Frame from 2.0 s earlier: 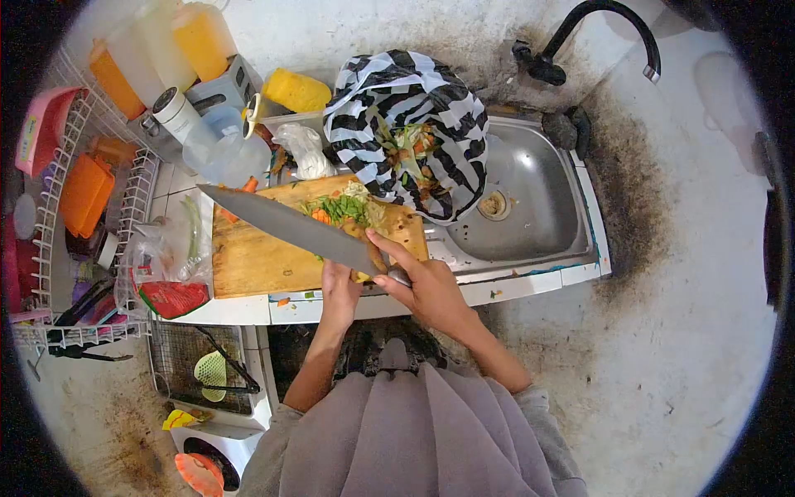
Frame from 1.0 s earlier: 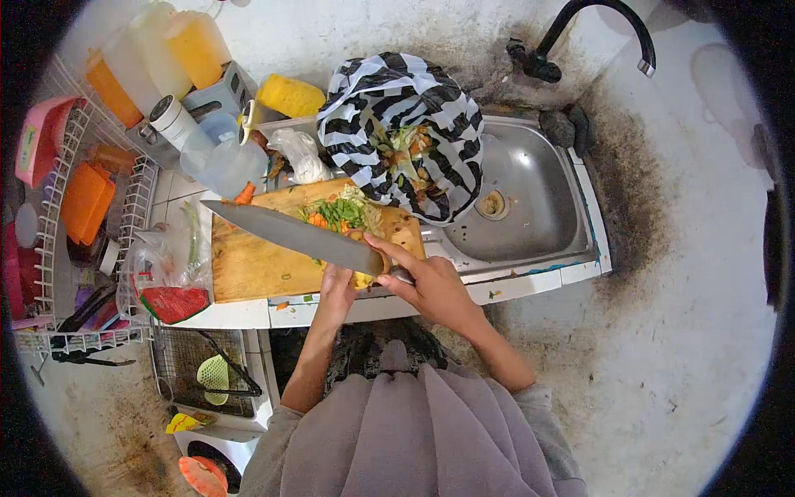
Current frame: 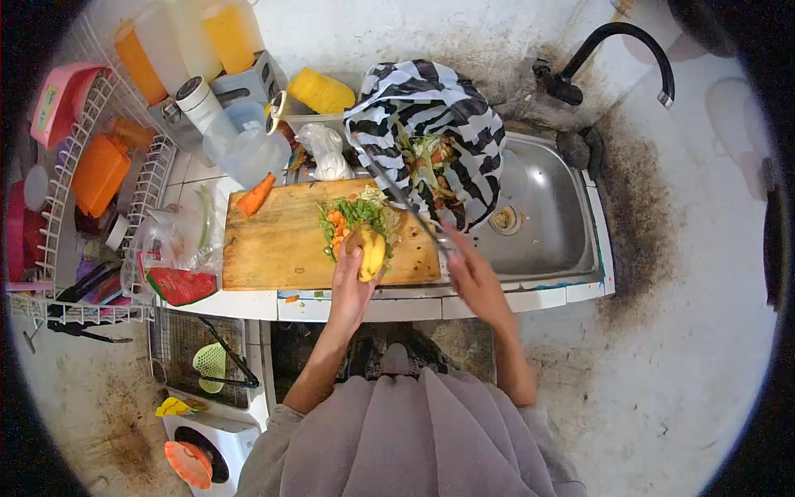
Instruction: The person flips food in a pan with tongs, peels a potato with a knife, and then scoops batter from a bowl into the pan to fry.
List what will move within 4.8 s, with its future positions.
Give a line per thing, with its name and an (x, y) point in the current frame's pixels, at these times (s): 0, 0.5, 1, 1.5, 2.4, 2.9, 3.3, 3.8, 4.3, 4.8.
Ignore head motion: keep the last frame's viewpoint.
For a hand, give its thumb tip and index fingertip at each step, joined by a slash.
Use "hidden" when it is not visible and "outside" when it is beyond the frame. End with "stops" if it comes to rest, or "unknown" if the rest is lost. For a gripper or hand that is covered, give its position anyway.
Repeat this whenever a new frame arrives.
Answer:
large kitchen knife: (404, 199) (344, 251) (342, 254) (337, 249) (422, 149) (417, 149) (334, 239) (325, 244) (371, 181) (332, 262)
partly peeled potato: (368, 252) (385, 254) (388, 254) (387, 269) (373, 258) (373, 253) (372, 237) (377, 240) (386, 248) (387, 246)
left hand: (355, 249)/(362, 230) (376, 266)/(370, 237) (382, 271)/(374, 241) (389, 283)/(382, 251) (358, 261)/(367, 230) (350, 242)/(381, 230) (362, 244)/(377, 232) (369, 254)/(375, 237) (364, 242)/(389, 232) (370, 242)/(389, 230)
right hand: (447, 259)/(451, 224) (417, 303)/(417, 251) (412, 309)/(415, 253) (410, 302)/(413, 250) (454, 207)/(463, 186) (450, 200)/(463, 176) (404, 284)/(408, 233) (395, 291)/(402, 242) (425, 262)/(443, 218) (405, 306)/(414, 239)

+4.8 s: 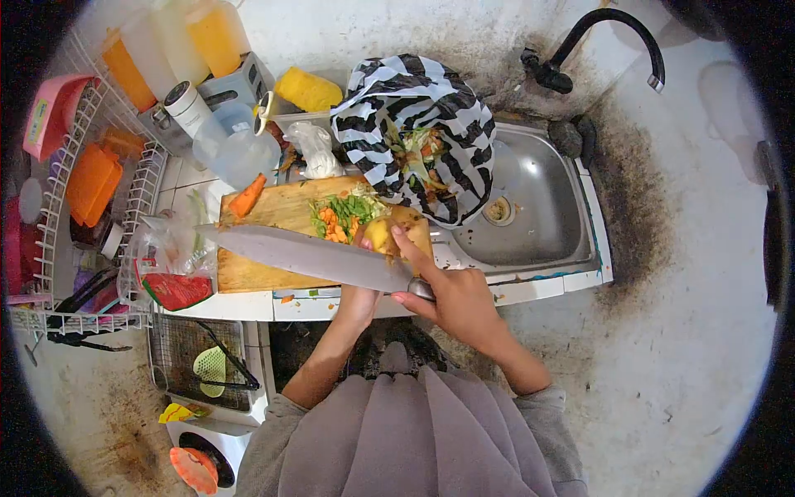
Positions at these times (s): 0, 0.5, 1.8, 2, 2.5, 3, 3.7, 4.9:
large kitchen knife: (323, 258) (322, 256) (314, 250) (310, 249) (302, 235) (306, 231) (312, 222) (337, 264)
partly peeled potato: (379, 241) (369, 239) (370, 238) (364, 237) (361, 236) (361, 235) (370, 261) (261, 264)
left hand: (361, 238)/(380, 225) (359, 246)/(359, 228) (350, 238)/(370, 228) (346, 238)/(357, 225) (350, 246)/(345, 227) (349, 242)/(348, 225) (359, 243)/(364, 224) (265, 260)/(255, 250)
right hand: (398, 301)/(404, 232) (389, 297)/(394, 236) (382, 299)/(392, 236) (381, 295)/(386, 238) (369, 282)/(378, 230) (371, 277)/(376, 225) (385, 271)/(383, 222) (391, 297)/(401, 264)

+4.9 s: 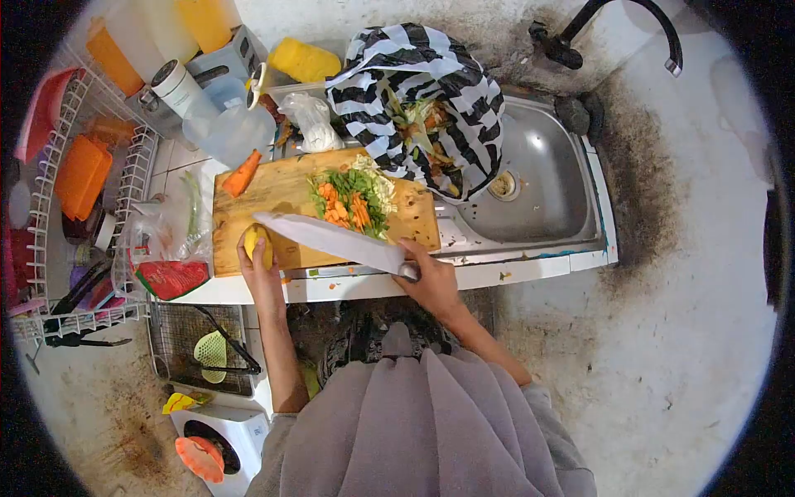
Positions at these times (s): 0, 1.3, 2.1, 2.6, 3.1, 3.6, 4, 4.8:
large kitchen knife: (338, 242) (289, 174) (306, 215) stops
black-handled metal tongs: (232, 352) (232, 352) (227, 356) (205, 373) (219, 450) (228, 394) (198, 343) (190, 330)
left hand: (262, 241)/(251, 231) (253, 284)/(220, 270) (241, 367)/(245, 371) (249, 405)/(241, 407) (314, 492)/(295, 492) (304, 463)/(295, 455) (268, 394)/(262, 384) (265, 395)/(262, 385)
right hand: (395, 276)/(406, 241) (305, 246)/(292, 220) (240, 385)/(227, 371) (240, 409)/(232, 380) (271, 484)/(252, 470) (267, 440)/(265, 428) (219, 351)/(202, 334) (214, 349)/(201, 328)

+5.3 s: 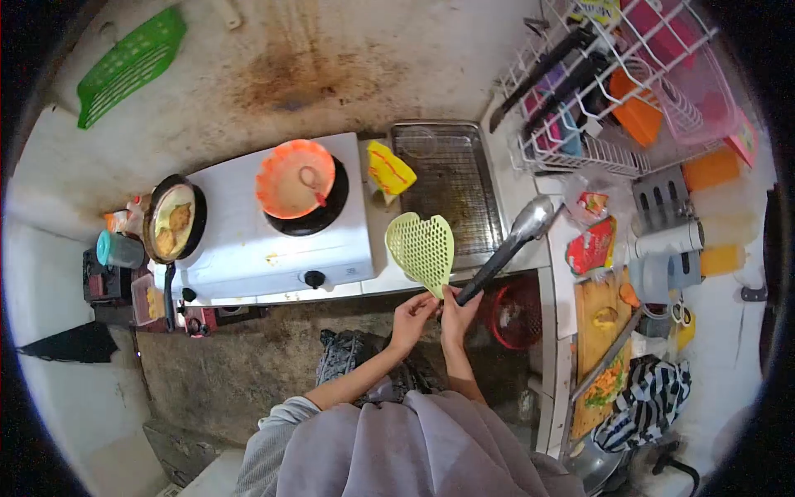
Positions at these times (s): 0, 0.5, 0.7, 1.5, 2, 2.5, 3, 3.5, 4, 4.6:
black-handled metal tongs: (507, 251) (244, 255) (163, 250) (146, 221) (154, 221) (130, 271) (133, 253) (117, 231) (135, 226) (141, 247)
light green plastic strainer: (421, 248) (235, 260) (147, 285) (119, 306) (124, 307) (126, 306) (137, 282) (146, 238) (146, 228) (130, 219)
golden fritter: (179, 217) (179, 217) (179, 217) (179, 217) (177, 219) (165, 243) (168, 229) (141, 211) (177, 201) (161, 192)
left hand: (431, 298)/(435, 293) (224, 326)/(225, 316) (149, 338)/(150, 333) (124, 341)/(125, 338) (127, 342)/(130, 339) (129, 339)/(131, 336) (135, 318)/(138, 315) (139, 276)/(142, 271) (139, 266)/(142, 262) (123, 256)/(126, 253)
right hand: (449, 286)/(468, 283) (272, 309)/(288, 293) (198, 279)/(210, 259) (154, 216)/(168, 206) (168, 222)/(186, 212) (158, 278)/(155, 256) (158, 261)/(162, 239) (129, 240)/(147, 222) (149, 236)/(163, 210) (158, 238)/(174, 244)

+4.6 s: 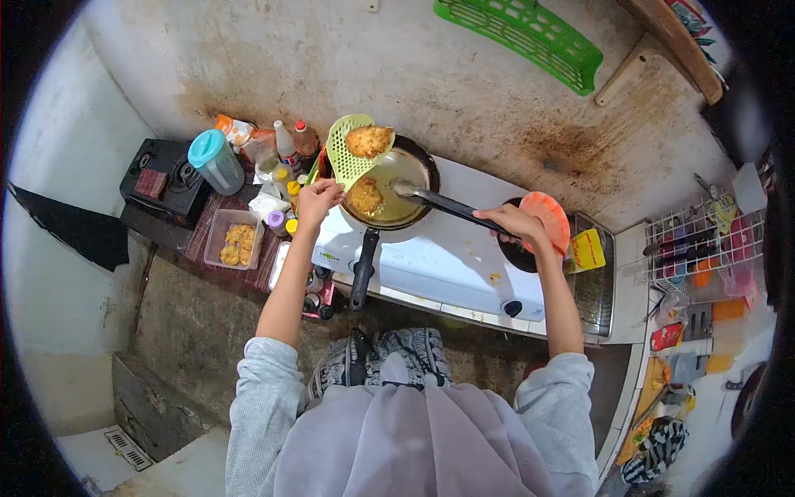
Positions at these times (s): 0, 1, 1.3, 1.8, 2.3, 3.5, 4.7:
black-handled metal tongs: (450, 206) (450, 207) (463, 216) (449, 202) (453, 192) (434, 190) (645, 346)
light green plastic strainer: (355, 148) (348, 152) (345, 166) (366, 175) (367, 173) (372, 165) (584, 300)
golden fritter: (369, 142) (359, 146) (355, 157) (363, 167) hidden (387, 155) hidden
golden fritter: (364, 195) (390, 176) (409, 166) (379, 160) (375, 170) (376, 163) (587, 301)
left hand: (339, 185)/(341, 184) (333, 192)/(334, 189) (333, 202)/(334, 199) (355, 209)/(355, 206) (356, 210)/(354, 207) (359, 201)/(355, 197) (575, 314)/(575, 313)
right hand: (479, 214)/(491, 231) (479, 233)/(485, 230) (485, 249)/(491, 246) (481, 227)/(477, 230) (481, 225)/(494, 212) (461, 223)/(475, 209) (637, 378)/(632, 375)

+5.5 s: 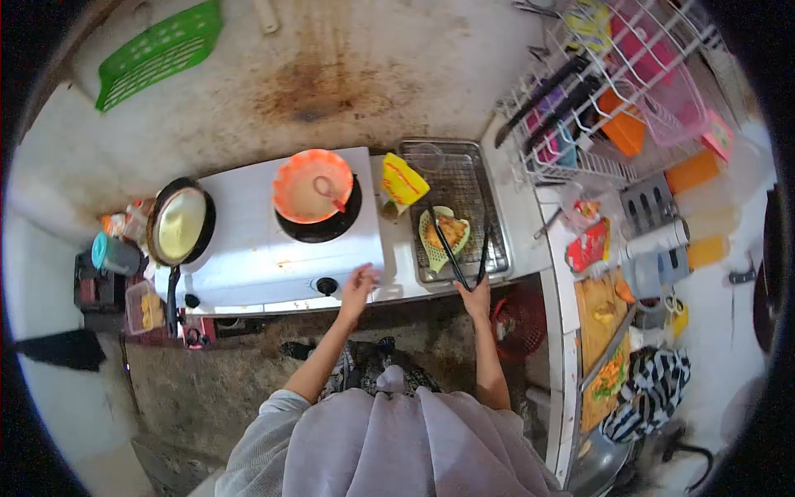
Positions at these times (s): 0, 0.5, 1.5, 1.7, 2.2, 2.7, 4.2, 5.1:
orange batter bowl: (312, 186) (311, 186) (268, 260) (233, 270) (151, 272) (139, 267) (111, 226) (102, 284)
red-handled spoon: (329, 193) (329, 193) (293, 242) (243, 233) (166, 268) (168, 276) (188, 211) (194, 222)
left hand: (370, 274)/(370, 264) (298, 207)/(301, 206) (271, 303)/(259, 296) (234, 316)/(223, 304) (152, 314)/(143, 298) (143, 305)/(132, 294) (114, 250)/(110, 245) (110, 309)/(107, 304)
right hand: (455, 282)/(488, 271) (384, 236)/(399, 222) (305, 252)/(314, 249) (256, 251)/(249, 243) (156, 273)/(145, 266) (149, 284)/(157, 281) (172, 210)/(178, 219) (182, 232)/(186, 229)

